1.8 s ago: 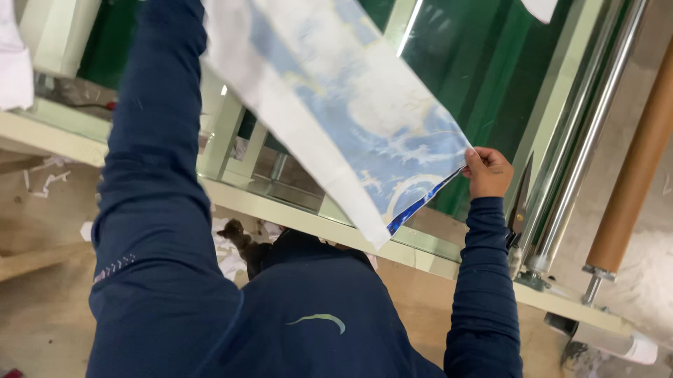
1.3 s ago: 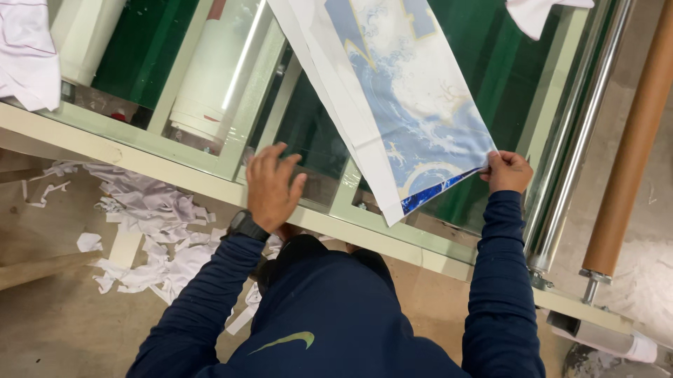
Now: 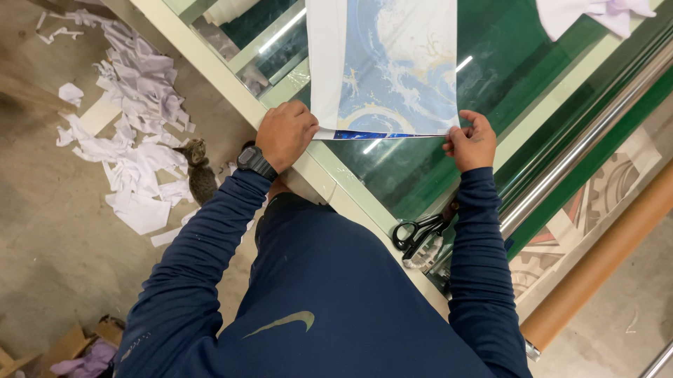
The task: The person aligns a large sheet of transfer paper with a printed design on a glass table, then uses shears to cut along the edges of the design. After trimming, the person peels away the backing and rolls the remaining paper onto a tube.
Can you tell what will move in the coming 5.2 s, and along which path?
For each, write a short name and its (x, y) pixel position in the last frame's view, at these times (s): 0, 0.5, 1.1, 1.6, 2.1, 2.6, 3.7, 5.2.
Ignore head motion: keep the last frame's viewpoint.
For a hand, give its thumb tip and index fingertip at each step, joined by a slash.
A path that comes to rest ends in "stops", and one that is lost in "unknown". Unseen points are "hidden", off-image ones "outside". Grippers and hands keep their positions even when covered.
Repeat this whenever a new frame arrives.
white sheet with blue wave and number 4 print: (384, 53) (387, 66) (388, 66) (380, 69) (382, 67) (387, 70) (385, 70) (396, 89)
left hand: (315, 128)/(313, 126) (315, 132)/(314, 128) (318, 128)/(317, 125) (314, 118)/(309, 115) (320, 135)/(319, 125) (319, 131)/(316, 127) (320, 130)/(316, 129) (331, 141)/(325, 138)

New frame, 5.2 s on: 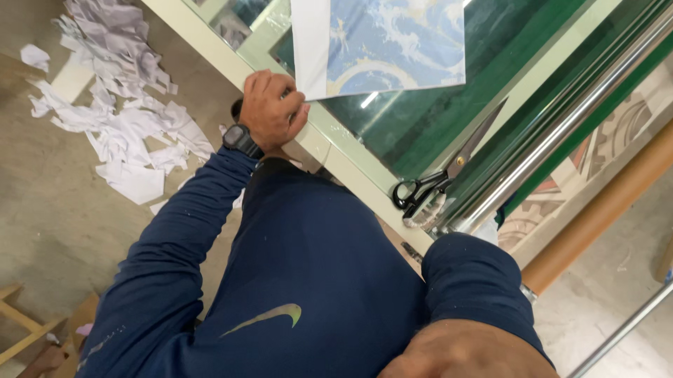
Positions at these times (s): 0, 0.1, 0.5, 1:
white sheet with blue wave and number 4 print: (379, 37) (376, 39) (375, 30) (364, 8)
left hand: (303, 105)/(296, 102) (304, 102)/(298, 100) (294, 110)/(295, 102) (289, 106)/(288, 99)

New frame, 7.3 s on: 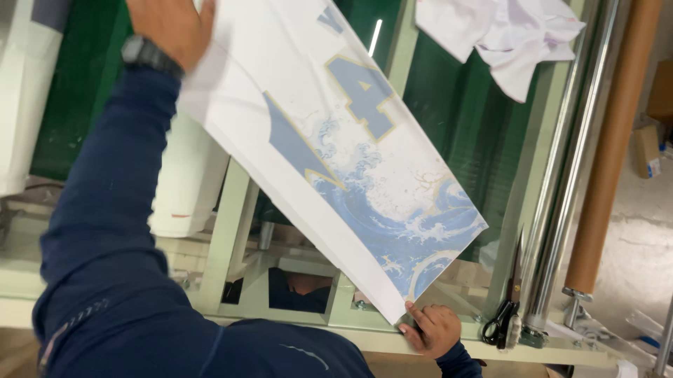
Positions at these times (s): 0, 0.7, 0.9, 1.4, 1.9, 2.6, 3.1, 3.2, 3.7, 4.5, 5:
white sheet with blue wave and number 4 print: (331, 121) (322, 136) (322, 136) (321, 136) (321, 136) (328, 151) (333, 150) (334, 151) (333, 153) (339, 156) (338, 156)

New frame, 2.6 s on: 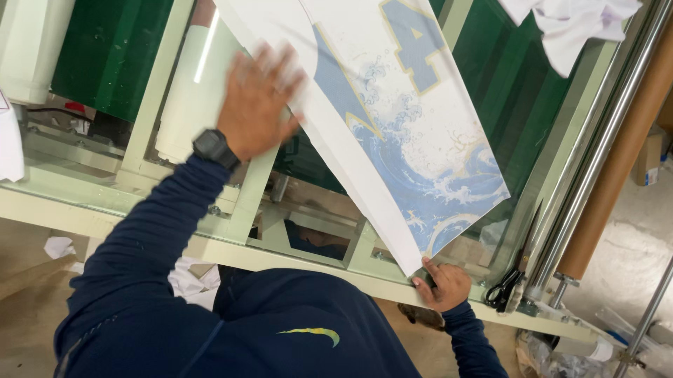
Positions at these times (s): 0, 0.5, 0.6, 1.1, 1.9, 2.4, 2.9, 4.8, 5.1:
white sheet with blue wave and number 4 print: (373, 89) (378, 90) (378, 91) (379, 92) (385, 95) (384, 94) (396, 108) (368, 94) (367, 93)
left hand: (295, 110)/(290, 68) (316, 147)/(315, 111) (310, 136)/(303, 106) (270, 80)/(263, 56) (290, 100)/(299, 92) (290, 103)/(299, 76) (293, 99)/(299, 73) outside (209, 4)/outside
right hand: (414, 276)/(425, 257) (418, 274)/(428, 256) (418, 274)/(428, 255) (418, 275)/(429, 254) (417, 278)/(429, 259) (418, 276)/(430, 256) (423, 274)/(435, 255) (454, 250)/(466, 239) (460, 108)/(466, 105)

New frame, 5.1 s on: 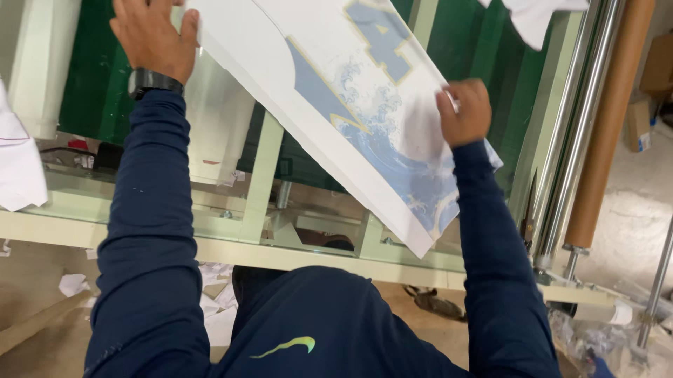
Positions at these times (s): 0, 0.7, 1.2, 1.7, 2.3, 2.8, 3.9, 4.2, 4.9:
white sheet with blue wave and number 4 print: (349, 94) (342, 102) (343, 102) (345, 103) (346, 102) (343, 102) (346, 80) (345, 81) (347, 88)
left hand: (189, 27)/(177, 14) (208, 38)/(183, 44) (210, 40)/(187, 47) (211, 39)/(185, 44) (212, 42)/(187, 51) (209, 38)/(191, 51) (188, 28)/(169, 22) (178, 31)/(166, 32) (175, 34)/(164, 39)
right hand: (441, 100)/(446, 96) (393, 21)/(406, 24) (396, 18)/(403, 22) (400, 15)/(406, 22) (400, 15)/(404, 21) (396, 16)/(407, 20) (276, 71)/(279, 39) stops

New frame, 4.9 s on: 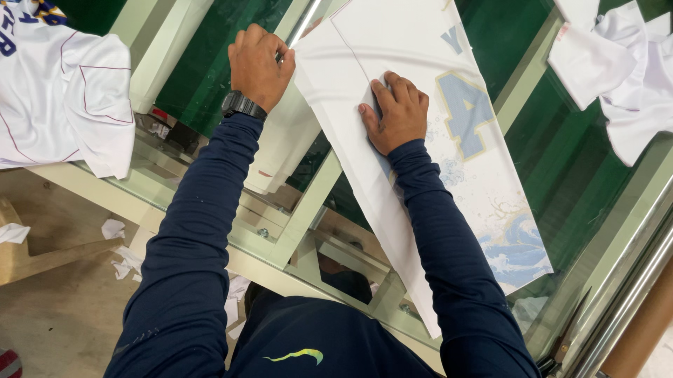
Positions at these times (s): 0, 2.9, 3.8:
white sheet with blue wave and number 4 print: (426, 139) (438, 153) hidden
left hand: (291, 54)/(281, 57) (348, 75)/(354, 48) (412, 313)/(428, 301)
right hand: (363, 109)/(375, 83) (488, 233)/(499, 218) unknown

